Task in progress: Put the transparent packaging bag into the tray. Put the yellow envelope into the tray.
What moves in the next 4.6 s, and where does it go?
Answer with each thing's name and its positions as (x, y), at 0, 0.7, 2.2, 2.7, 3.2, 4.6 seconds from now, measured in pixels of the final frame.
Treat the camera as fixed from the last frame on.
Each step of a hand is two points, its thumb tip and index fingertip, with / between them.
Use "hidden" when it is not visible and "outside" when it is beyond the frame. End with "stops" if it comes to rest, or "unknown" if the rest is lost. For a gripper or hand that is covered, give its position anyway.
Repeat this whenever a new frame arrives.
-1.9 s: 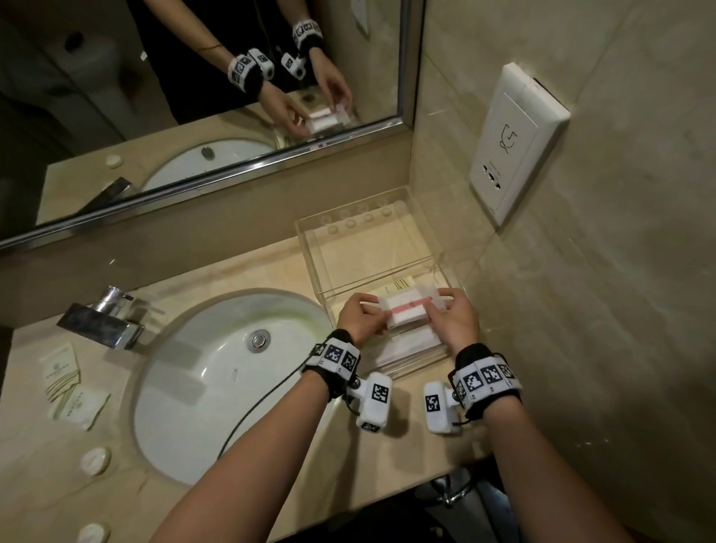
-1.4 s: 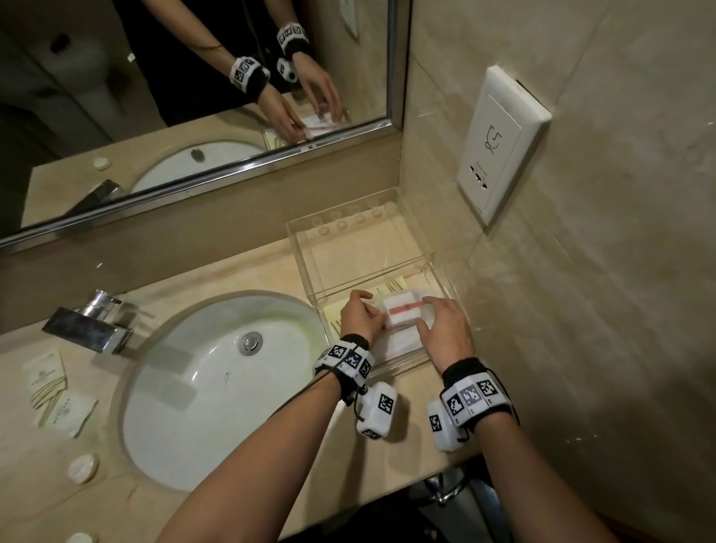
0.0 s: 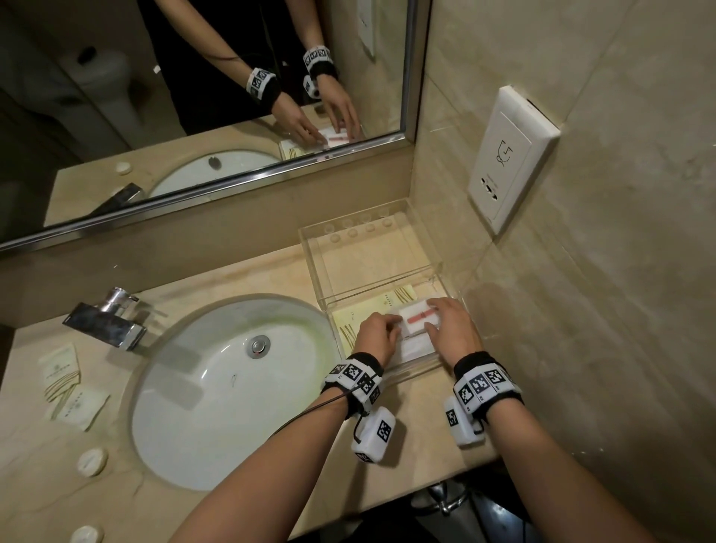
small yellow envelope: (81, 406) (81, 406) (45, 413) (72, 389) (77, 376) (371, 307)
small yellow envelope: (59, 369) (59, 369) (59, 369) (59, 369) (58, 351) (293, 301)
left hand: (396, 327)/(400, 318) (404, 331)/(413, 313) (20, 438)/(21, 430) (50, 365)/(30, 379) (65, 360)/(58, 370) (294, 317)/(284, 310)
right hand: (429, 322)/(430, 301) (430, 322)/(435, 301) (58, 425)/(81, 386) (80, 393)/(101, 376) (90, 380)/(111, 368) (387, 304)/(396, 295)

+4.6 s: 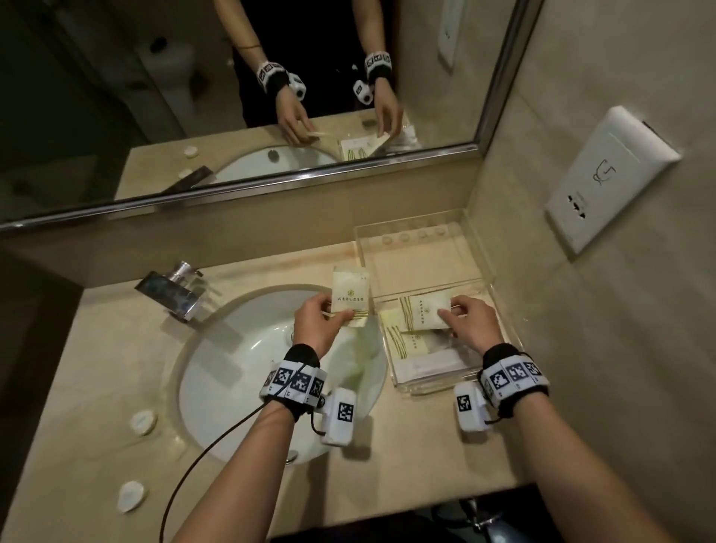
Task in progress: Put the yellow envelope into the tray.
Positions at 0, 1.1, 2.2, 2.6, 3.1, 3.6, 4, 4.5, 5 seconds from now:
small yellow envelope: (425, 311) (406, 327) (414, 345) stops
small yellow envelope: (350, 296) (352, 308) (421, 312) (432, 308) (433, 313) (431, 314) (439, 309) (437, 308) (433, 310)
left hand: (352, 311)/(342, 303) (356, 322)/(345, 316) (407, 318)/(411, 312) (421, 332)/(432, 307) (414, 326)/(429, 307) (429, 328)/(430, 315) (436, 328)/(429, 321) (415, 328)/(426, 309) (406, 328)/(419, 308)
right hand: (441, 311)/(449, 303) (403, 334)/(408, 313) (448, 307)/(451, 305) (435, 337)/(437, 317) (443, 335)/(448, 331) (447, 330)/(447, 300) (450, 331)/(449, 319) (464, 331)/(465, 309) (471, 329)/(472, 305)

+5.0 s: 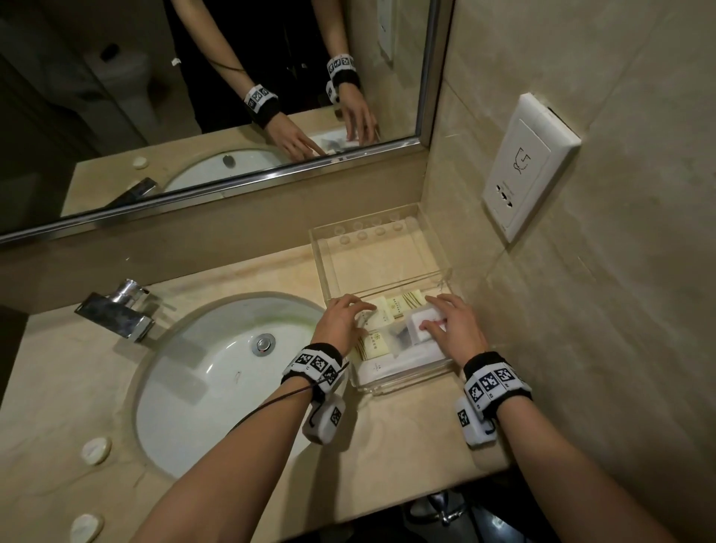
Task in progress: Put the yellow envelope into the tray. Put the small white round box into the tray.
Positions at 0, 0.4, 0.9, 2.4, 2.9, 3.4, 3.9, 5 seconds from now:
small yellow envelope: (394, 307) (372, 314) (366, 315) stops
small white round box: (96, 450) (96, 450) (96, 450) (86, 454) (173, 384) (382, 305) (427, 292) hidden
small white round box: (85, 528) (85, 528) (85, 528) (66, 527) (133, 431) (313, 340) (359, 324) (381, 311)
left hand: (362, 328)/(374, 307) (348, 331)/(352, 319) (305, 336)/(307, 328) outside/(63, 516) (139, 450)/(129, 423) (318, 353)/(309, 332) (366, 336)/(354, 317) (390, 324)/(378, 305)
right hand: (428, 323)/(428, 299) (425, 325)/(434, 309) (380, 316)/(380, 305) (86, 472)/(85, 445) (166, 401)/(173, 375) (373, 316)/(383, 294) (427, 301)/(431, 292) (396, 296)/(399, 296)

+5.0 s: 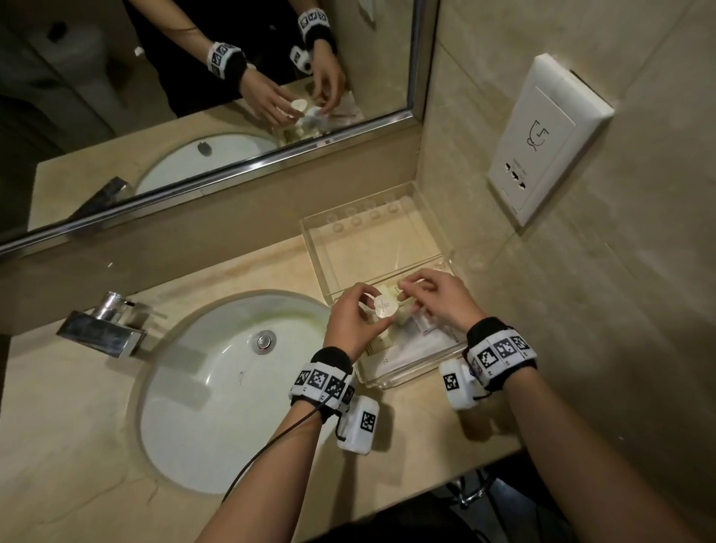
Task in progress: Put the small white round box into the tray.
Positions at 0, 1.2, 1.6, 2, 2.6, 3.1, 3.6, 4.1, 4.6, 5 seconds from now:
small white round box: (385, 305) (420, 283) stops
left hand: (396, 318)/(382, 298) (421, 291)/(414, 272) (420, 287)/(422, 273) (408, 287)/(406, 276) (376, 319)/(391, 301) (366, 331)/(377, 310) (354, 335)/(360, 319) (381, 360)/(382, 351) (356, 338)/(360, 328) (355, 333)/(364, 313)
right hand: (400, 287)/(403, 287) (443, 288)/(441, 277) (444, 294)/(441, 276) (444, 293)/(441, 276) (421, 299)/(419, 273) (406, 327)/(405, 306) (403, 332)/(402, 314) (433, 362)/(430, 353) (387, 348)/(386, 339) (380, 353)/(376, 328)

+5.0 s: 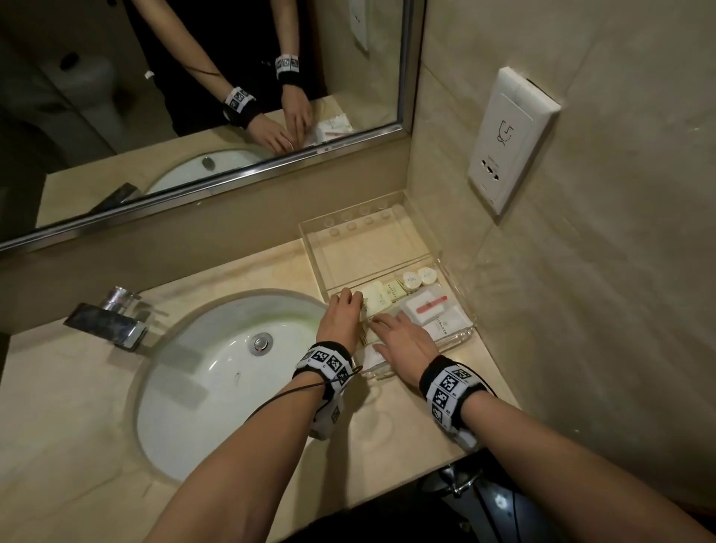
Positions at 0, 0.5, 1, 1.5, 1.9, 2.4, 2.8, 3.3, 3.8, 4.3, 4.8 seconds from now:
left hand: (350, 325)/(360, 306) (352, 319)/(362, 303) (360, 314)/(371, 299) (364, 316)/(374, 296) (390, 323)/(400, 305) (403, 326)/(402, 304) (371, 320)/(374, 293) (359, 316)/(372, 294) (352, 316)/(348, 301) (359, 359)/(347, 350) (355, 354)/(343, 334)
right hand: (374, 342)/(370, 320) (371, 341)/(372, 328) (397, 320)/(391, 309) (402, 311)/(410, 291) (412, 309)/(419, 290) (419, 304)/(440, 299) (423, 302)/(442, 289) (413, 300)/(424, 286) (437, 313)/(445, 309) (439, 339)/(445, 349) (440, 336)/(445, 328)

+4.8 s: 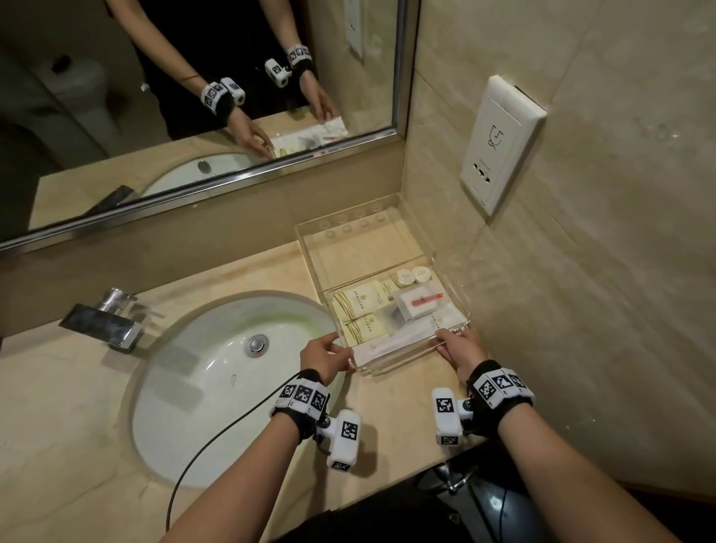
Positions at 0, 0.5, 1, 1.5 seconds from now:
clear acrylic drawer tray: (396, 315) (385, 295) (376, 270) (368, 256)
left hand: (352, 353)/(339, 334) (341, 329)/(327, 313) (336, 309)/(340, 317) (334, 310)/(341, 310)
right hand: (434, 335)/(439, 328) (423, 316)/(427, 312) (412, 285)/(409, 292) (412, 283)/(414, 278)

